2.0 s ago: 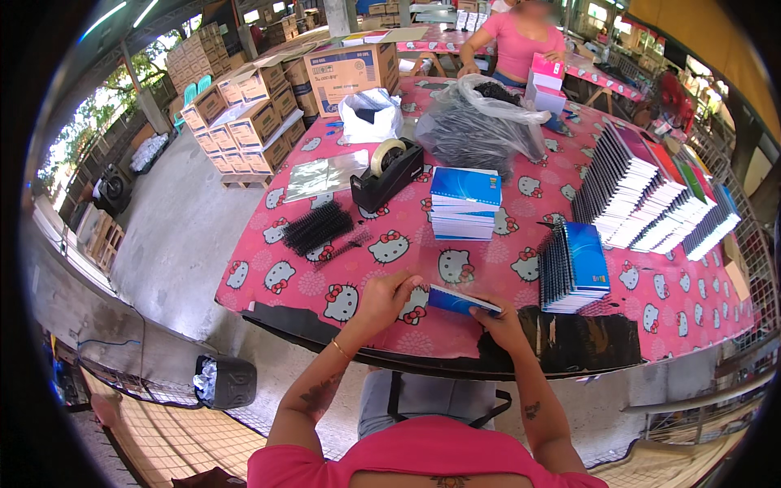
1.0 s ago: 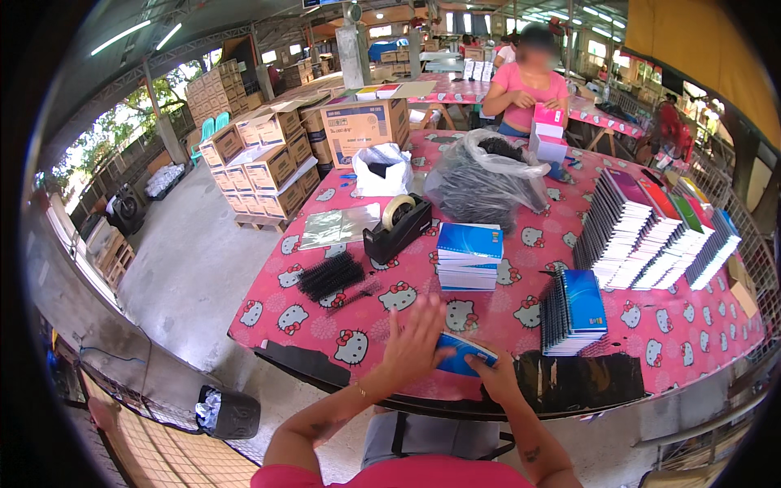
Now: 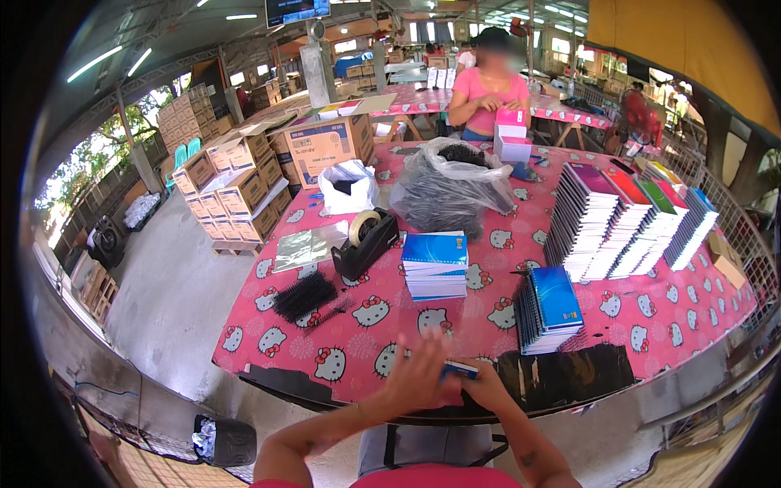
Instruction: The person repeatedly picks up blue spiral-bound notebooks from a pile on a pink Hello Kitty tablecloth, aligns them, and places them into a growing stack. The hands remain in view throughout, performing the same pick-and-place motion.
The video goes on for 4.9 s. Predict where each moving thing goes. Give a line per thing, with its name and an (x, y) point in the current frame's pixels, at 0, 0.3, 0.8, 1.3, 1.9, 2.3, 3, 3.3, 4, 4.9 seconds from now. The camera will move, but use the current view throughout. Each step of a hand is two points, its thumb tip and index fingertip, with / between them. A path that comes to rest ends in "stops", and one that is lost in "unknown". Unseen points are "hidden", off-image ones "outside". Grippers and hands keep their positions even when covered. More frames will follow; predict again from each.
blue notebook: (449, 370) (449, 367) (441, 371) (442, 369) (450, 369) (524, 322) (555, 294) stops
blue notebook: (434, 249) (434, 249) (434, 249) (434, 249) (434, 249) (434, 249) (434, 249) (434, 249) (429, 251) (453, 351)
black spiral coil: (443, 361) (447, 362) (444, 364) (446, 360) (458, 363) (499, 323) (536, 295) stops
left hand: (456, 388)/(442, 344) (465, 390)/(454, 346) (462, 389)/(457, 355) (456, 371)/(461, 360) (455, 377)/(458, 362) (531, 307)/(537, 280) (553, 273)/(551, 266) (474, 263)/(477, 246) (428, 267)/(428, 251) (354, 316)/(353, 300)
right hand: (452, 375)/(446, 365) (452, 374)/(447, 357) (448, 379)/(444, 364) (474, 372)/(469, 361) (467, 372)/(472, 364) (530, 339)/(545, 302) (543, 304)/(553, 291) (535, 310)/(550, 295) (474, 354)/(477, 335) (465, 354)/(471, 343)

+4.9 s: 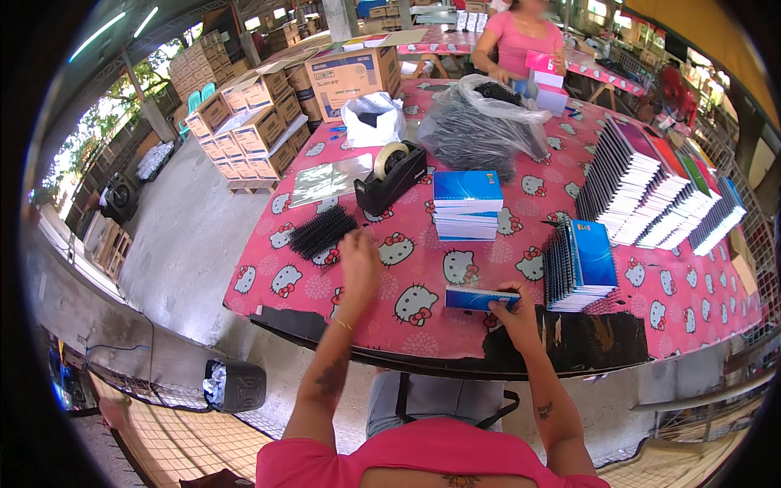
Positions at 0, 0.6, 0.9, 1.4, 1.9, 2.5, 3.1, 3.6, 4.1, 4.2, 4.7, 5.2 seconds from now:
blue notebook: (480, 299) (475, 295) (474, 295) (472, 303) (475, 302) (475, 304) (474, 302) (467, 302) (469, 309) (467, 311) (465, 317) (465, 319)
black spiral coil: (347, 240) (379, 251) (415, 282) (424, 283) (437, 282) (442, 282) (453, 281) (450, 282) (456, 300) (456, 302) stops
left hand: (377, 254)/(376, 237) (393, 266)/(398, 247) (431, 289)/(434, 278) (436, 288)/(438, 276) (455, 287)/(450, 275) (454, 291)/(449, 272) (466, 314)/(451, 269) (473, 330)/(460, 286) (476, 331)/(469, 292) (471, 318)/(468, 292) (463, 313)/(459, 306) (456, 319)/(454, 307)
right hand: (491, 303)/(497, 292) (481, 304)/(481, 291) (482, 301)/(481, 289) (481, 305)/(480, 293) (482, 305)/(480, 291) (483, 304)/(482, 293) (474, 300)/(473, 287) (471, 304)/(470, 292) (467, 316)/(465, 300) (467, 317)/(465, 301) stops

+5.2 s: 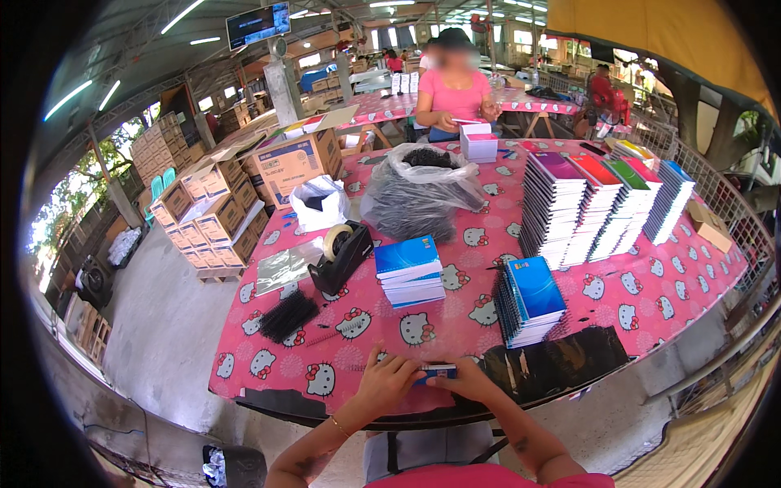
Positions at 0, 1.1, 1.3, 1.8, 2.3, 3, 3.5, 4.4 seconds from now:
blue notebook: (426, 373) (430, 370) (426, 375) (424, 372) (427, 370) (431, 358) (439, 366) (444, 364)
black spiral coil: (419, 365) (422, 363) (419, 364) (420, 368) (426, 365) (429, 351) (436, 360) (446, 356)
left hand: (420, 376)/(416, 365) (438, 377)/(425, 347) (444, 399)/(427, 363) (448, 388)/(434, 354) (439, 374)/(433, 354) (460, 387)/(448, 347) (451, 368)/(450, 350) (449, 363)/(445, 354)
right hand: (430, 377)/(426, 364) (436, 376)/(433, 364) (436, 378)/(432, 365) (438, 375)/(433, 358) (435, 374)/(429, 360) (447, 368)/(444, 361) (448, 370)/(447, 359) (468, 360)/(466, 355)

